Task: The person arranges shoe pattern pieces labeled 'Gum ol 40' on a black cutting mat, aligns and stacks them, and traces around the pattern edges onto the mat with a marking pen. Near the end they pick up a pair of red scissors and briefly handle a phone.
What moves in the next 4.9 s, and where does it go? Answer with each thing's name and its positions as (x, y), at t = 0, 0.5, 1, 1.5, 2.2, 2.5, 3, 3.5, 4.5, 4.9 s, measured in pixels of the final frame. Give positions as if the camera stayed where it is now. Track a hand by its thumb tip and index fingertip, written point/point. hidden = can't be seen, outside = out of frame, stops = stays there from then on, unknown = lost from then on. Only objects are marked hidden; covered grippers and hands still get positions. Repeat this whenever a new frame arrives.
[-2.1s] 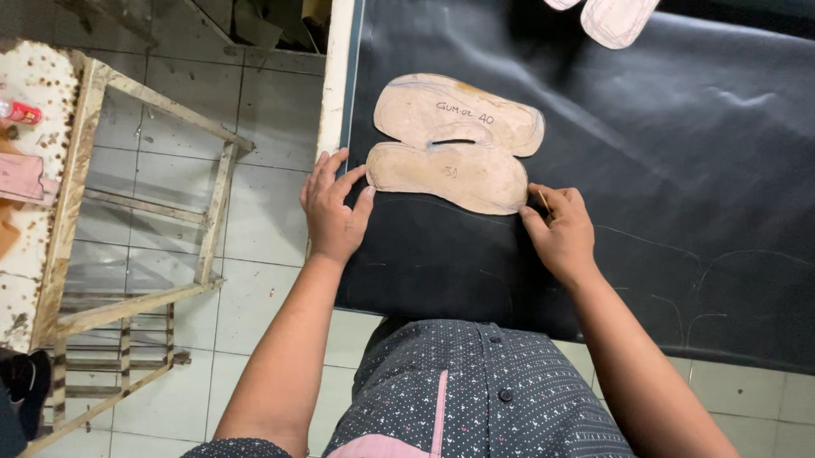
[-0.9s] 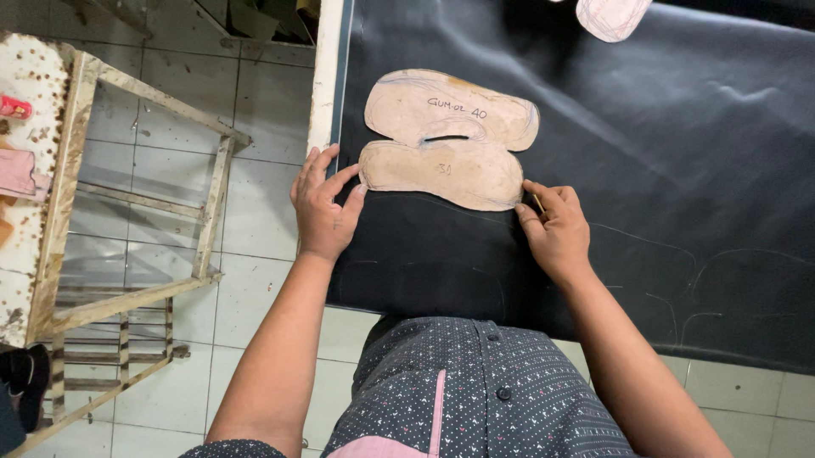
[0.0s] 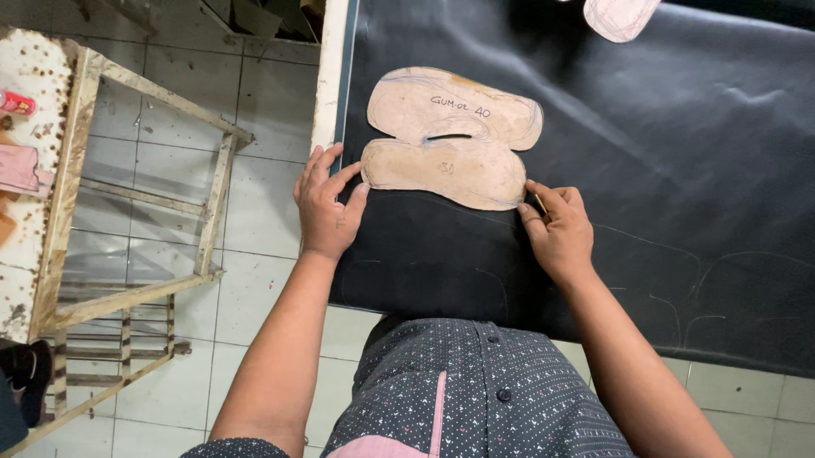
beige two-lobed shoe pattern labeled 'Gum ol 40': (452, 136) (458, 133) (458, 130) (457, 132) (431, 125) stops
thin gold marking pen: (541, 204) (547, 199) (547, 195) (539, 195) (435, 179) hidden hidden hidden hidden (544, 107)
left hand: (365, 188)/(360, 170) (371, 184)/(364, 166) (371, 182)/(363, 164) (420, 184)/(426, 165) (496, 220)/(489, 183) (495, 223)/(490, 194) (502, 223)/(503, 183) (483, 220)/(473, 195) (471, 224)/(463, 186) (467, 220)/(463, 181)
right hand: (522, 207)/(529, 184) (529, 203)/(536, 180) (528, 199)/(535, 177) (527, 201)/(533, 182) (432, 170)/(436, 167) (434, 184)/(439, 178) (374, 176)/(376, 173) (408, 138)/(413, 138) (486, 84)/(490, 84) (549, 113)/(552, 109)

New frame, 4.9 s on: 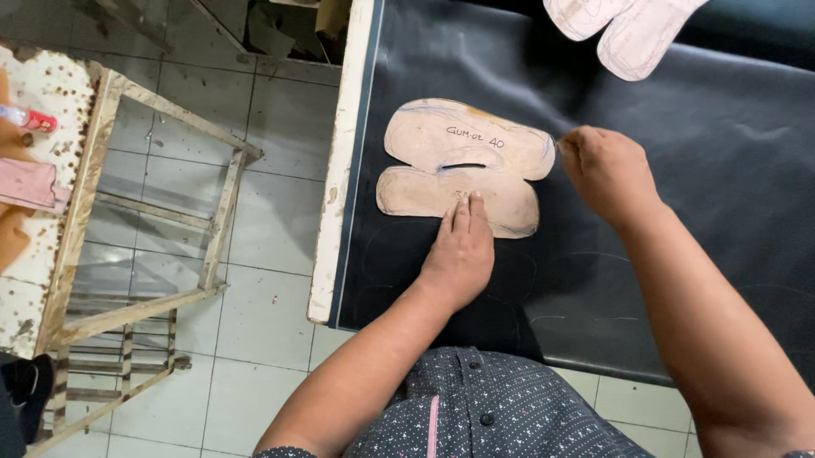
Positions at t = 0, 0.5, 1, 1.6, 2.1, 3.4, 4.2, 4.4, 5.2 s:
beige two-lobed shoe pattern labeled 'Gum ol 40': (465, 167) (465, 167) (465, 167) (465, 167) (465, 167) (465, 167) (465, 167) (457, 159) (639, 183)
thin gold marking pen: (559, 142) (529, 180) (532, 228) hidden hidden (448, 168) (533, 208) hidden hidden
left hand: (480, 244)/(477, 207) (478, 242)/(474, 208) (475, 203)/(468, 205) (461, 145)/(476, 183) (465, 200)/(470, 193) (457, 221)/(466, 206) (435, 220)/(447, 203) (426, 211)/(427, 170) (408, 197)/(396, 151)
right hand: (564, 148)/(567, 144) (532, 181)/(534, 174) (530, 237)/(536, 230) (454, 231)/(451, 217) (507, 188)/(507, 184) (452, 177)/(452, 169) (515, 206)/(519, 198) (486, 215)/(492, 221) (655, 233)/(680, 219)

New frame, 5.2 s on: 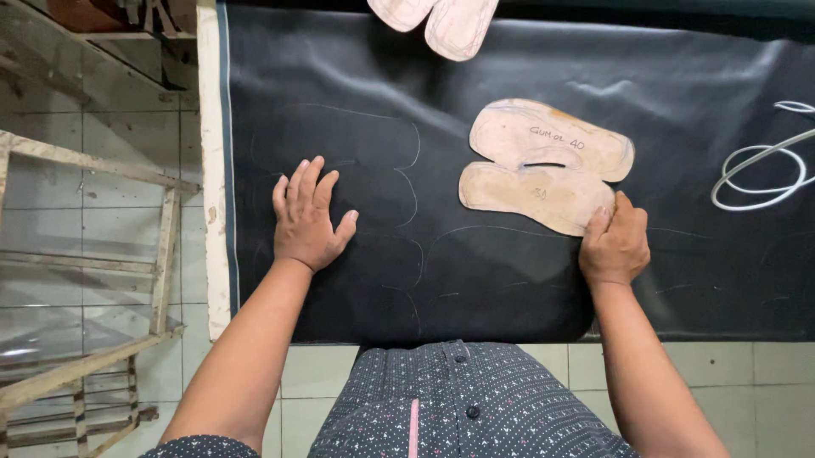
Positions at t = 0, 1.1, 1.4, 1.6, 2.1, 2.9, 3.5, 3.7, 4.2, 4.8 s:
beige two-lobed shoe pattern labeled 'Gum ol 40': (544, 165) (494, 165) (496, 164) (496, 163) (494, 162) (492, 162) (491, 162) (489, 162) (489, 162) (496, 168)
thin gold marking pen: hidden (564, 203) (570, 200) (571, 201) (568, 201) (569, 201) (569, 202) (568, 202) (565, 203) (555, 186)
left hand: (353, 215)/(333, 172) (405, 226)/(396, 194) (406, 222)/(397, 191) (406, 221)/(397, 192) (405, 219)/(395, 192) (404, 218)/(395, 193) (403, 218)/(394, 194) (403, 218)/(394, 194) (401, 216)/(392, 191) (510, 242)/(500, 209)
right hand: (600, 209)/(620, 192) (547, 208)/(558, 182) (551, 212)/(559, 181) (550, 213)/(558, 181) (550, 216)/(556, 183) (551, 216)/(556, 182) (551, 217)/(556, 182) (551, 217)/(555, 183) (548, 217)/(553, 184) (541, 187)/(545, 181)

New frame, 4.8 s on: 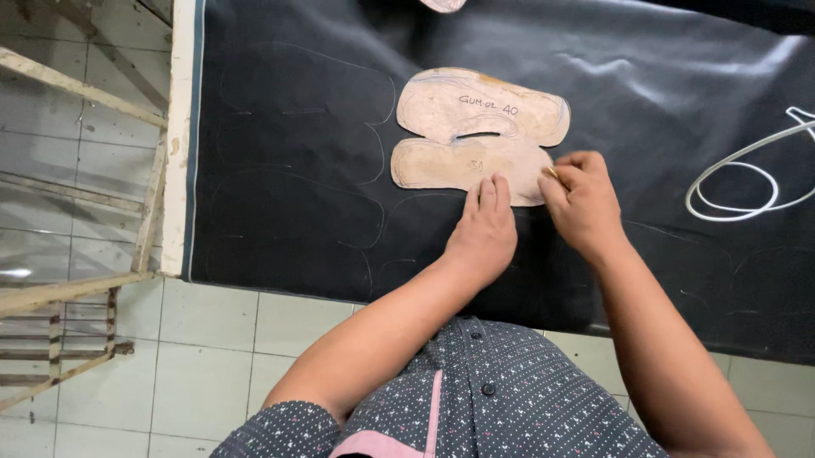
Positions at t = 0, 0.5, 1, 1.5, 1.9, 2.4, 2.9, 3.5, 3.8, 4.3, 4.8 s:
thin gold marking pen: (554, 174) (469, 189) hidden hidden hidden hidden hidden (560, 206) (539, 194) (505, 175) (471, 156)
left hand: (502, 227)/(496, 192) (511, 241)/(506, 209) (519, 240)/(526, 205) (513, 245)/(521, 209) (515, 243)/(512, 216) (514, 256)/(506, 209) (503, 257)/(497, 210) (500, 212)/(489, 202) (487, 141)/(495, 178) (485, 168)/(496, 185) (481, 214)/(492, 201)
right hand: (539, 174)/(545, 168) (472, 188)/(471, 181) (417, 194)/(415, 190) (437, 143)/(441, 144) (411, 120)/(417, 116) (515, 81)/(519, 78) (577, 140)/(582, 136) (560, 213)/(565, 206) (509, 220)/(512, 210) (492, 203)/(493, 194) (481, 157)/(482, 151)

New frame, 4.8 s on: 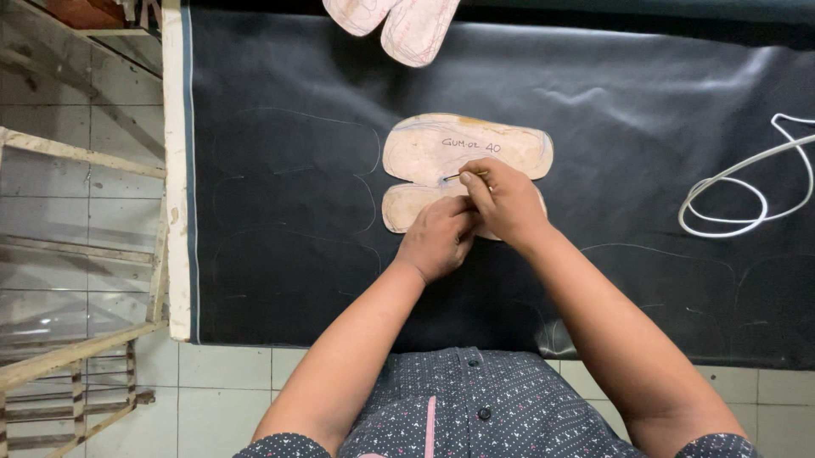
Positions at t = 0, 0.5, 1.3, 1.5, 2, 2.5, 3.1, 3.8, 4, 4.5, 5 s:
beige two-lobed shoe pattern labeled 'Gum ol 40': (466, 176) (466, 176) (466, 176) (456, 176) (600, 149) (624, 167) stops
thin gold marking pen: (455, 177) (479, 173) (553, 192) (534, 223) (617, 217) (695, 211) (680, 211) (687, 215) stops
left hand: (471, 232)/(481, 219) (477, 234)/(482, 221) (463, 235)/(470, 219) (448, 236)/(455, 218) (441, 225)/(430, 185) (493, 223)/(482, 192) (506, 219)/(499, 195) stops
right hand: (464, 178)/(465, 171) (487, 174)/(491, 167) (543, 195)/(539, 189) (518, 225)/(521, 214) (640, 208)/(653, 206) (672, 213)/(676, 200) (658, 218)/(661, 200) (659, 221)/(666, 202) stops

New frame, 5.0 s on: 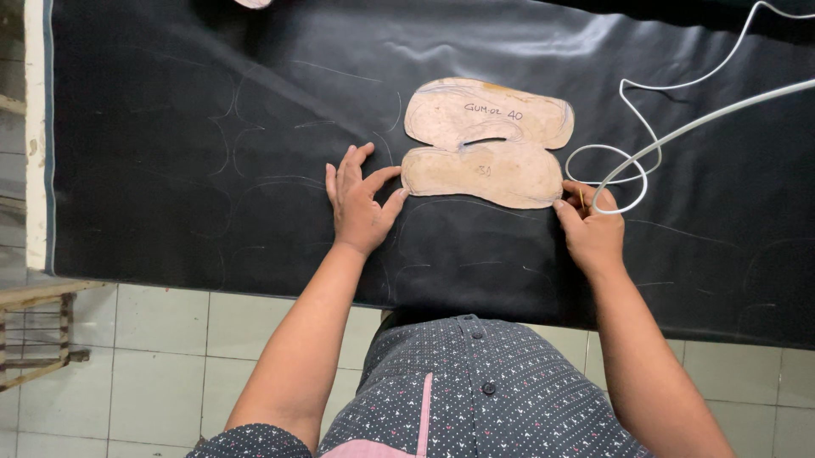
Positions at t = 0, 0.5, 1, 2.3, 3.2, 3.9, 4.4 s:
thin gold marking pen: (582, 200) (580, 200) hidden hidden hidden hidden (572, 176)
left hand: (406, 193)/(398, 173) (407, 194)/(399, 174) (498, 215)/(497, 189) (513, 224)/(522, 191) (502, 220)/(505, 191) (491, 222)/(497, 191) (487, 217)/(499, 192)
right hand: (557, 204)/(566, 186) (558, 205)/(565, 187) (543, 204)/(546, 195) (407, 167)/(406, 164) (440, 78)/(448, 76) (575, 132)/(581, 129) (569, 183)/(570, 182)

